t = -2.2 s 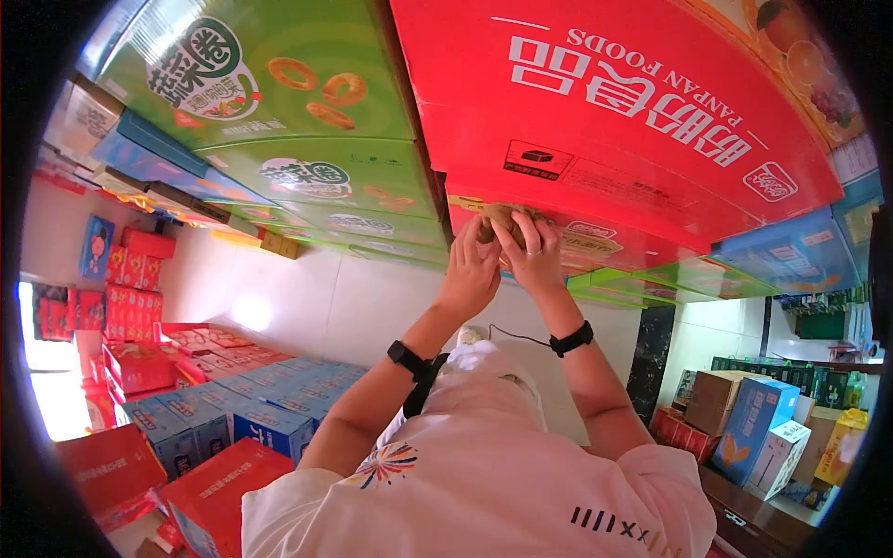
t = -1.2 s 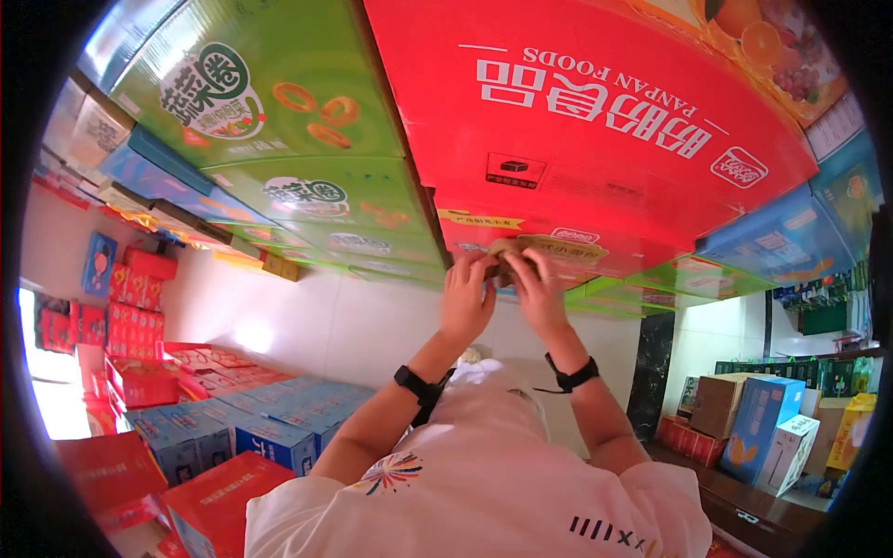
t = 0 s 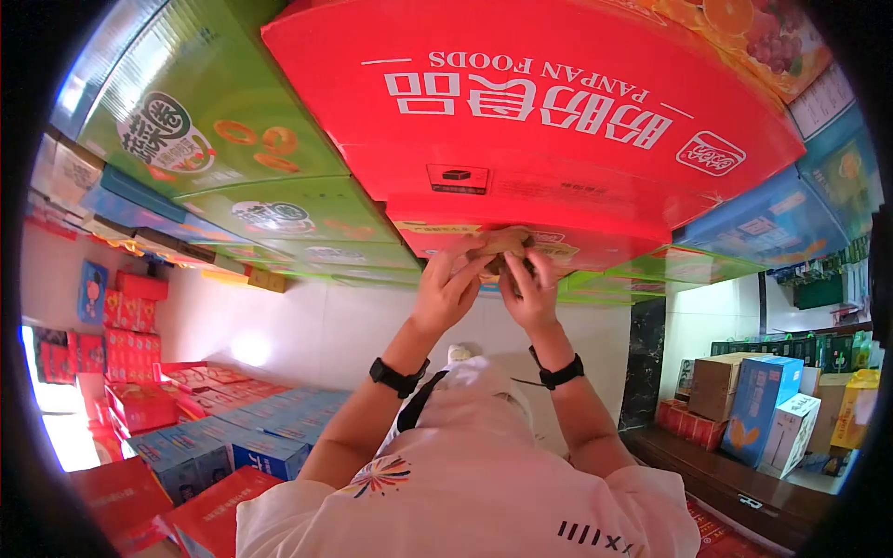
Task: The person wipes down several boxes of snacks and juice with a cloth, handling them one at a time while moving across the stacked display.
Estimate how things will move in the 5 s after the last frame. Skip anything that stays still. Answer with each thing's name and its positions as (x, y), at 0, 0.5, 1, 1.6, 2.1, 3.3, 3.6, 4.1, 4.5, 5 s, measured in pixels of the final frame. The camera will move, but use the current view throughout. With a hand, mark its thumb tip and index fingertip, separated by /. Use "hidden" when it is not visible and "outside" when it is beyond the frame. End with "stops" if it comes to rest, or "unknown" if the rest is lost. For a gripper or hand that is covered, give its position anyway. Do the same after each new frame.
brown cleaning cloth: (504, 247) (512, 257) (487, 285) (457, 218) (452, 256) (437, 50) (471, 174) (286, 18) (334, 68) (293, 110)
left hand: (473, 275)/(485, 249) (498, 282)/(509, 269) (471, 300)/(487, 282) (439, 279)/(453, 242) (450, 297)/(444, 259) (449, 138)/(422, 66) (467, 223)/(430, 183) (372, 104)/(232, 37) (402, 149)/(296, 97) (361, 188)/(278, 131)
right hand: (503, 270)/(505, 248) (515, 275)/(515, 261) (502, 297)/(497, 279) (459, 246)/(447, 219) (448, 277)/(441, 256) (423, 106)/(412, 66) (441, 205)/(436, 181) (263, 89)/(243, 55) (319, 111)/(304, 89) (306, 164)/(282, 117)

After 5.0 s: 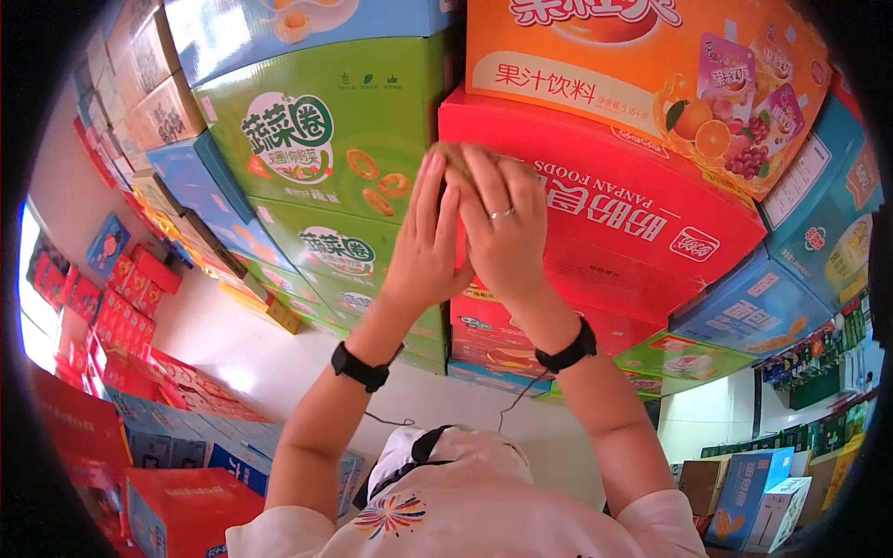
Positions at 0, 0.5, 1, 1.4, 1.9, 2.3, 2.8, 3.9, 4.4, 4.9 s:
brown cleaning cloth: (458, 167) (488, 199) (476, 120) (486, 162) (489, 247) (483, 120) (497, 217) (517, 115) (608, 175) (476, 126)
left hand: (471, 234)/(455, 176) (475, 255)/(467, 195) (490, 190)/(461, 120) (485, 220)/(464, 166) (458, 309)/(465, 257) (470, 190)/(475, 106) (468, 269)/(476, 221) (536, 180)/(505, 119) (584, 240)/(603, 188) (483, 192)/(456, 135)
right hand: (456, 203)/(455, 169) (471, 227)/(470, 200) (468, 153)/(464, 126) (468, 195)/(467, 174) (473, 275)/(466, 253) (482, 149)/(478, 114) (480, 248)/(477, 229) (519, 144)/(514, 113) (604, 198)/(605, 174) (467, 160)/(469, 122)

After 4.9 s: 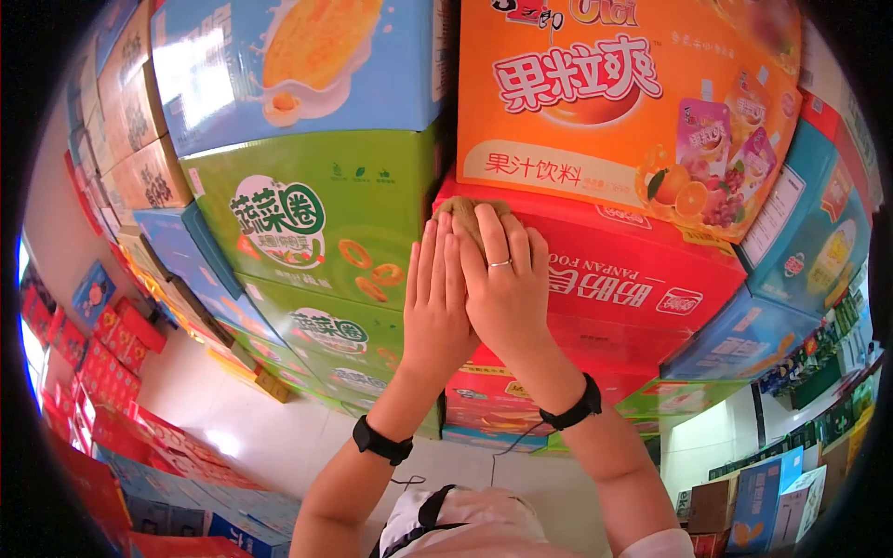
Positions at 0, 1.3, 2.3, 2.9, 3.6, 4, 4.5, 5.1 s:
brown cleaning cloth: (470, 222) (493, 237) (510, 340) (505, 187) (660, 219) (718, 244) (585, 239) (478, 355)
left hand: (479, 285)/(452, 232) (495, 298)/(479, 234) (505, 387)/(508, 351) (510, 238)/(501, 180) (654, 271)/(664, 218) (703, 298)/(726, 251) (557, 302)/(569, 263) (471, 398)/(474, 376)
right hand: (463, 257)/(463, 219) (487, 270)/(487, 235) (511, 363)/(509, 348) (505, 210)/(507, 189) (663, 247)/(666, 215) (722, 266)/(726, 237) (570, 270)/(584, 234) (477, 377)/(482, 353)

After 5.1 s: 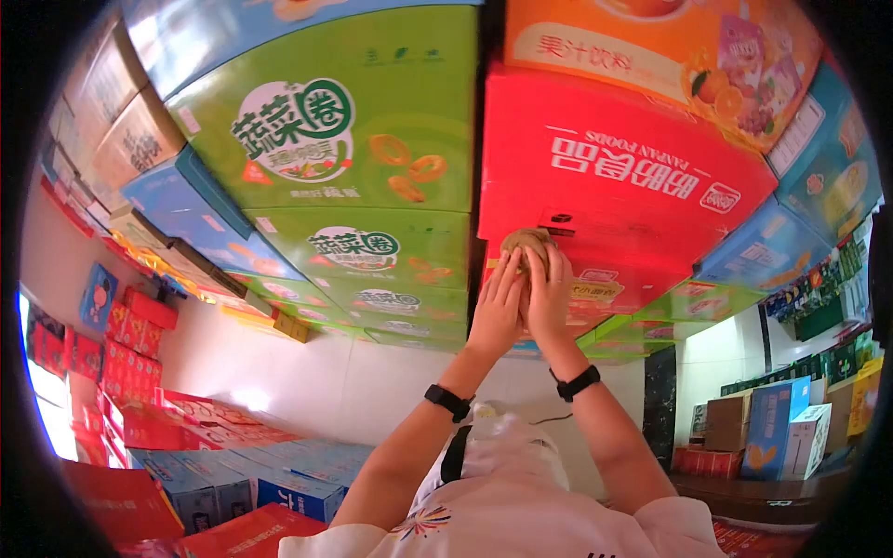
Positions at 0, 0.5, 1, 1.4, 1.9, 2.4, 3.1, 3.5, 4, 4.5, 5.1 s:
brown cleaning cloth: (525, 251) (424, 233) outside (414, 204) (318, 50) (349, 141) (287, 30) (295, 80) (355, 224) (254, 79) (304, 147)
left hand: (520, 298)/(522, 274) (408, 274)/(415, 231) (360, 96)/(365, 17) (404, 254)/(400, 220) (303, 110)/(290, 43) (362, 189)/(353, 152) (323, 94)/(295, 37) (339, 127)/(306, 82) (386, 275)/(366, 232) (286, 138)/(264, 81) (329, 193)/(313, 153)
right hand: (525, 275)/(530, 247) (434, 253)/(425, 220) (392, 37)/(362, 0) (414, 232)/(407, 206) (347, 80)/(312, 37) (357, 167)/(336, 134) (290, 51)/(262, 21) (304, 110)/(275, 74) (369, 246)/(346, 224) (274, 103)/(242, 79) (318, 179)/(291, 148)

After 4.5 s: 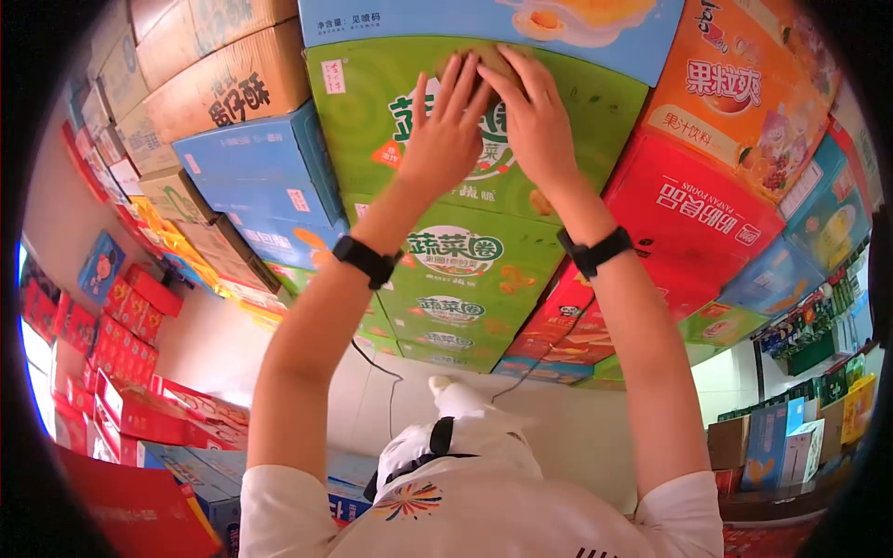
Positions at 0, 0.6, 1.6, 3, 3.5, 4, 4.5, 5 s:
brown cleaning cloth: (480, 67) (471, 143) (505, 226) (560, 234) (426, 219) (351, 199) (456, 223) (470, 226)
left hand: (476, 129)/(486, 73) (473, 191)/(473, 151) (490, 256)/(503, 236) (538, 258)/(556, 236) (409, 245)/(422, 217) (348, 231)/(345, 201) (441, 244)/(454, 221) (447, 247)/(463, 230)
right hand: (503, 97)/(487, 63) (482, 175)/(475, 140) (513, 252)/(509, 230) (565, 261)/(566, 234) (436, 233)/(433, 206) (351, 216)/(347, 187) (457, 241)/(451, 219) (482, 242)/(480, 217)

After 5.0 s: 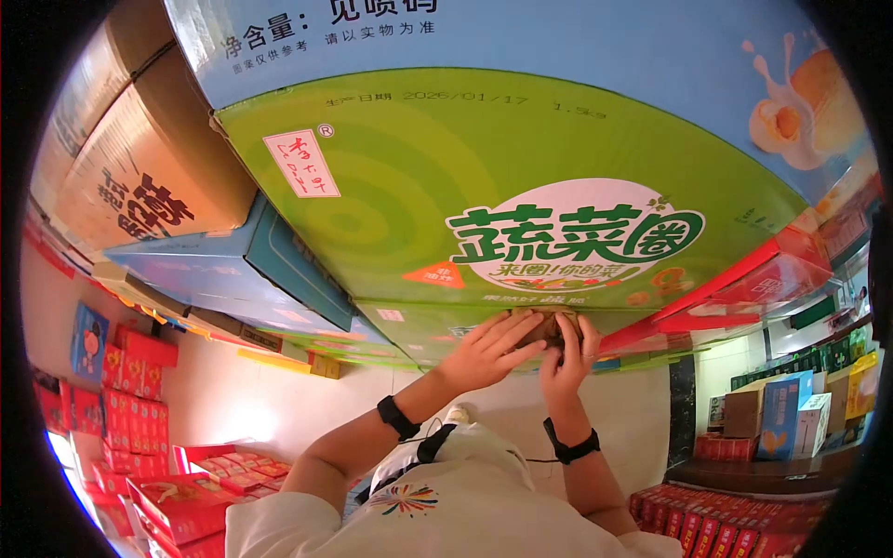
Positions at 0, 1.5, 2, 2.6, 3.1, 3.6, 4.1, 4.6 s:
brown cleaning cloth: (546, 328) (441, 325) (493, 319) (568, 328) (437, 322) (534, 330) (523, 340) (436, 408)
left hand: (516, 354)/(542, 343) (447, 367)/(447, 330) (498, 356)/(501, 324) (545, 355)/(566, 323) (427, 352)/(433, 320) (515, 356)/(531, 322) (499, 365)/(516, 331) (443, 410)/(421, 376)
right hand: (559, 343)/(558, 316) (455, 359)/(442, 338) (504, 344)/(496, 326) (564, 345)/(573, 316) (449, 344)/(436, 314) (539, 345)/(538, 316) (533, 348)/(527, 321) (462, 418)/(440, 408)

